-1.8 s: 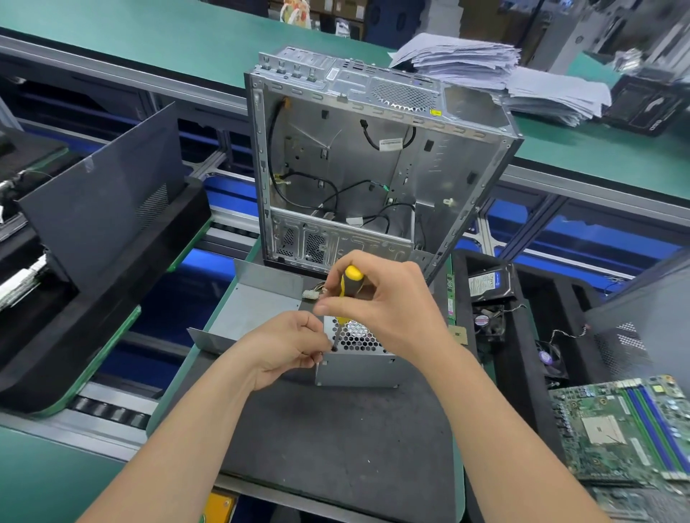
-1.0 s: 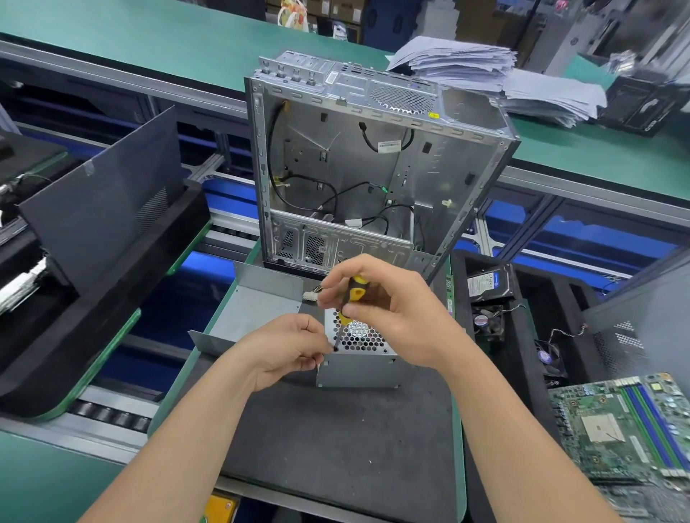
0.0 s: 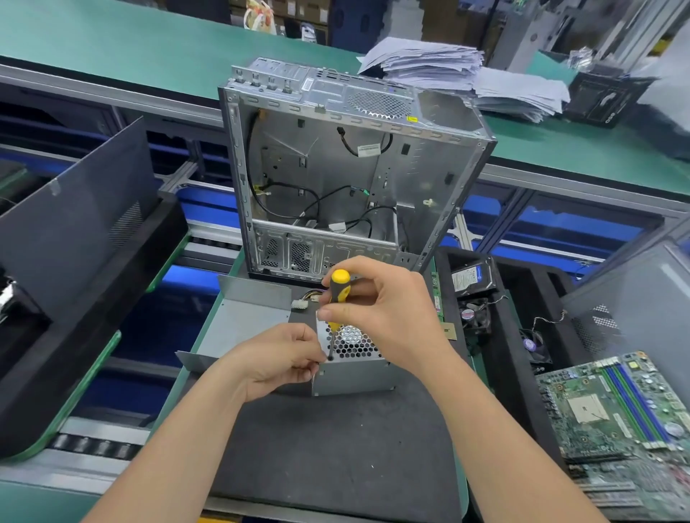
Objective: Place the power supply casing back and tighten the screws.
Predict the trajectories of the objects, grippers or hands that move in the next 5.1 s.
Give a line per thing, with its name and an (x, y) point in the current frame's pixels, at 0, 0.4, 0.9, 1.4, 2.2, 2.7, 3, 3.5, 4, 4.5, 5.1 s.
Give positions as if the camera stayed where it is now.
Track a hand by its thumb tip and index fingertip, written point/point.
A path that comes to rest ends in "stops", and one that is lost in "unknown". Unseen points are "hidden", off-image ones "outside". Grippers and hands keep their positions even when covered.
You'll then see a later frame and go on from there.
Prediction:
yellow and gray screwdriver: (337, 302) (400, 270) (476, 307) (536, 370) (537, 381) (537, 381) (538, 381) (536, 380) (536, 380) (533, 377) (533, 283)
power supply unit: (354, 359) (363, 349) (369, 350) stops
left hand: (324, 360)/(312, 352) (336, 340)/(317, 296) (454, 311)/(461, 285) (492, 416)/(499, 419) (475, 411)/(483, 405) (484, 418)/(489, 416) (496, 433)/(494, 437) (489, 437)/(491, 435) (502, 424)/(515, 429) (502, 409)/(516, 408) (454, 302)/(458, 296)
right hand: (321, 316)/(330, 288) (390, 262)/(404, 252) (490, 311)/(517, 323) (538, 391)/(542, 372) (533, 392)/(539, 379) (534, 392)/(538, 379) (535, 392)/(540, 380) (534, 392)/(539, 380) (535, 393)/(539, 383) (535, 390)/(535, 378) (541, 280)/(546, 280)

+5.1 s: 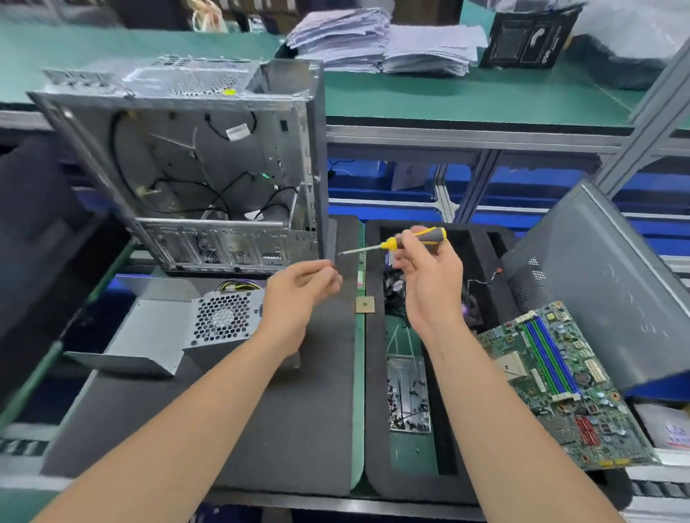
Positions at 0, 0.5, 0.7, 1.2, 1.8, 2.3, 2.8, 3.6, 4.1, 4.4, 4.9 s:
yellow and gray screwdriver: (397, 243) (329, 223) (323, 220) (318, 220) (284, 232) (258, 258) (239, 270) (216, 278) stops
power supply unit: (232, 327) (232, 327) (232, 327) (232, 327) (232, 327) (242, 336) (242, 336) (237, 344) stops
left hand: (327, 273)/(331, 266) (270, 253)/(281, 250) (264, 249)/(273, 245) (264, 249)/(273, 244) (237, 263)/(248, 259) (233, 305)/(248, 284) (238, 314)/(241, 285) (246, 325)/(248, 315) (243, 328)/(246, 316) (250, 335)/(249, 323) (248, 335)/(249, 324)
right hand: (404, 238)/(409, 237) (336, 215)/(339, 213) (329, 210)/(333, 209) (322, 211)/(327, 210) (287, 222)/(293, 219) (251, 251)/(254, 241) (229, 273)/(231, 260) (207, 277)/(207, 256) (211, 286)/(221, 265) (203, 290)/(190, 271) (200, 294)/(198, 273)

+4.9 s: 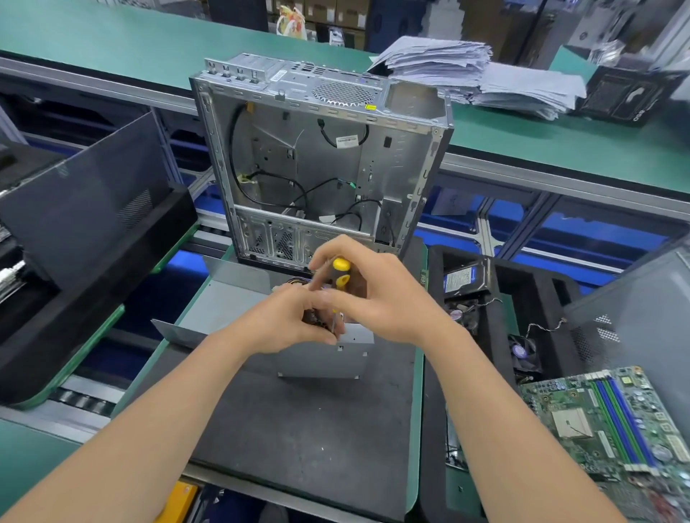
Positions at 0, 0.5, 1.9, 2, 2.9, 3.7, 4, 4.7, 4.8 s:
yellow and gray screwdriver: (340, 283) (341, 279) (331, 293) (332, 287) (342, 283) (341, 281) (342, 280) (377, 297) (377, 309)
left hand: (336, 341)/(342, 330) (337, 342)/(338, 330) (335, 337)/(336, 328) (334, 337)/(339, 324) (341, 339)/(341, 327) (325, 324)/(344, 322) (315, 310)/(340, 298) (343, 359)/(331, 325) (340, 356)/(337, 333)
right hand: (320, 295)/(321, 275) (320, 286)/(337, 262) (324, 302)/(309, 288) (327, 296)/(316, 281) (316, 286)/(352, 273) (338, 290)/(332, 269) (336, 292)/(333, 269) (356, 299)/(371, 311) (351, 307)/(384, 326)

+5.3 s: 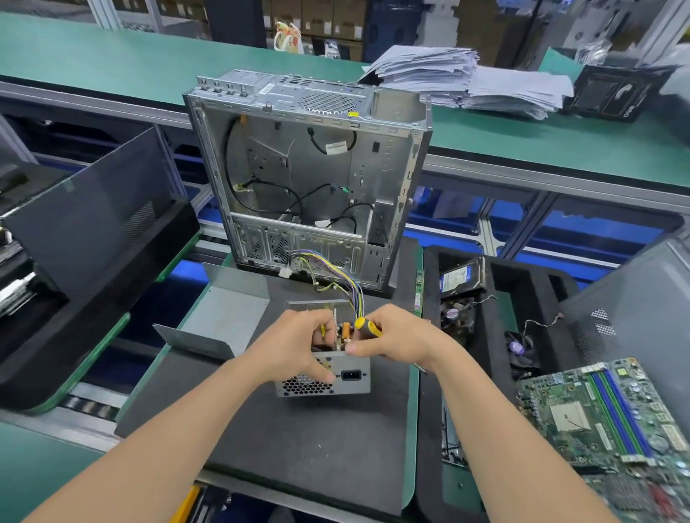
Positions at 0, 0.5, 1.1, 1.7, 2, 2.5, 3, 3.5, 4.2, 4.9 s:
yellow and gray screwdriver: (368, 326) (381, 333) (383, 326) (390, 322) (394, 336) (381, 320) (384, 321) (405, 320) (382, 370) (381, 360)
power supply unit: (325, 358) (327, 363) (321, 364) (322, 365) (323, 368) (320, 369) (322, 372) (322, 368) (320, 375) (320, 362)
left hand: (333, 386)/(325, 345) (327, 405)/(324, 375) (304, 327)/(301, 320) (351, 294)/(340, 293) (357, 296)/(350, 316) (349, 339)/(345, 323) (367, 337)/(346, 314) (366, 312)/(354, 305) (369, 319)/(379, 322) (461, 396)/(465, 400)
right hand: (345, 351)/(365, 355) (367, 340)/(373, 351) (354, 340)/(371, 328) (365, 321)/(369, 328) (367, 321)/(367, 327) (346, 316)/(362, 319) (355, 315)/(358, 318) (389, 280)/(382, 313) (370, 378)/(373, 356) (493, 395)/(497, 380)

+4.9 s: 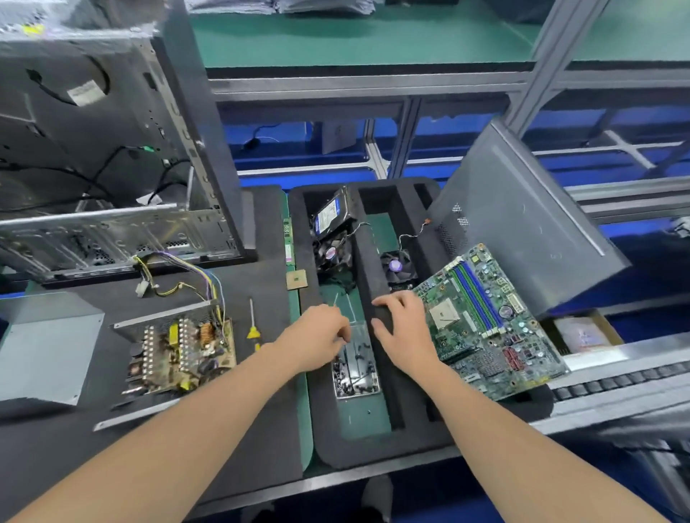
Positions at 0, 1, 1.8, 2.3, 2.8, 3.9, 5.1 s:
yellow and gray screwdriver: (253, 330) (253, 330) (249, 326) (145, 269) (121, 284) (131, 301) (151, 307)
power supply unit: (172, 359) (172, 359) (172, 359) (172, 359) (172, 359) (172, 359) (158, 373)
left hand: (343, 335)/(349, 337) (345, 348)/(346, 343) (131, 273)/(139, 275) (92, 283)/(107, 281) (70, 295)/(84, 289) (78, 273)/(88, 278) (148, 318)/(141, 325)
right hand: (375, 321)/(377, 305) (375, 322)/(375, 308) (248, 335)/(261, 315) (165, 269)/(137, 268) (144, 278)/(111, 276) (145, 311)/(123, 298) (166, 328)/(144, 308)

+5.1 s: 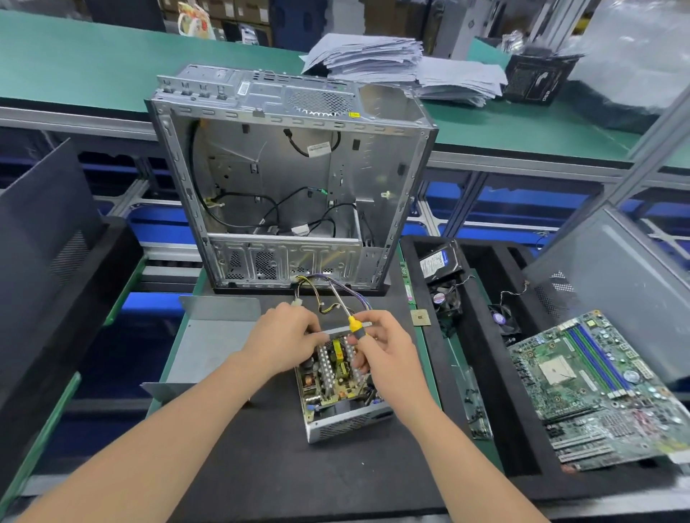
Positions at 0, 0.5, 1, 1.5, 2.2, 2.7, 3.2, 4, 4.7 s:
yellow and gray screwdriver: (355, 324) (379, 320) (391, 319) (413, 331) (390, 349) (369, 358) (362, 361) (355, 367) (369, 362)
power supply unit: (340, 383) (369, 371) (380, 351) (387, 350) (374, 357) (364, 352) (361, 351) (373, 354) (375, 351)
left hand: (329, 332)/(319, 338) (332, 357)/(328, 360) (345, 344)/(340, 349) (351, 398)/(330, 361) (349, 398)/(329, 361) (349, 398)/(332, 360) (345, 399)/(334, 361) (345, 392)/(333, 362) (345, 391)/(336, 362)
right hand: (364, 343)/(353, 323) (387, 337)/(378, 320) (399, 327)/(389, 317) (417, 328)/(423, 319) (389, 358)/(390, 345) (371, 368)/(368, 356) (366, 370)/(359, 358) (345, 361)/(351, 352) (369, 358)/(360, 355)

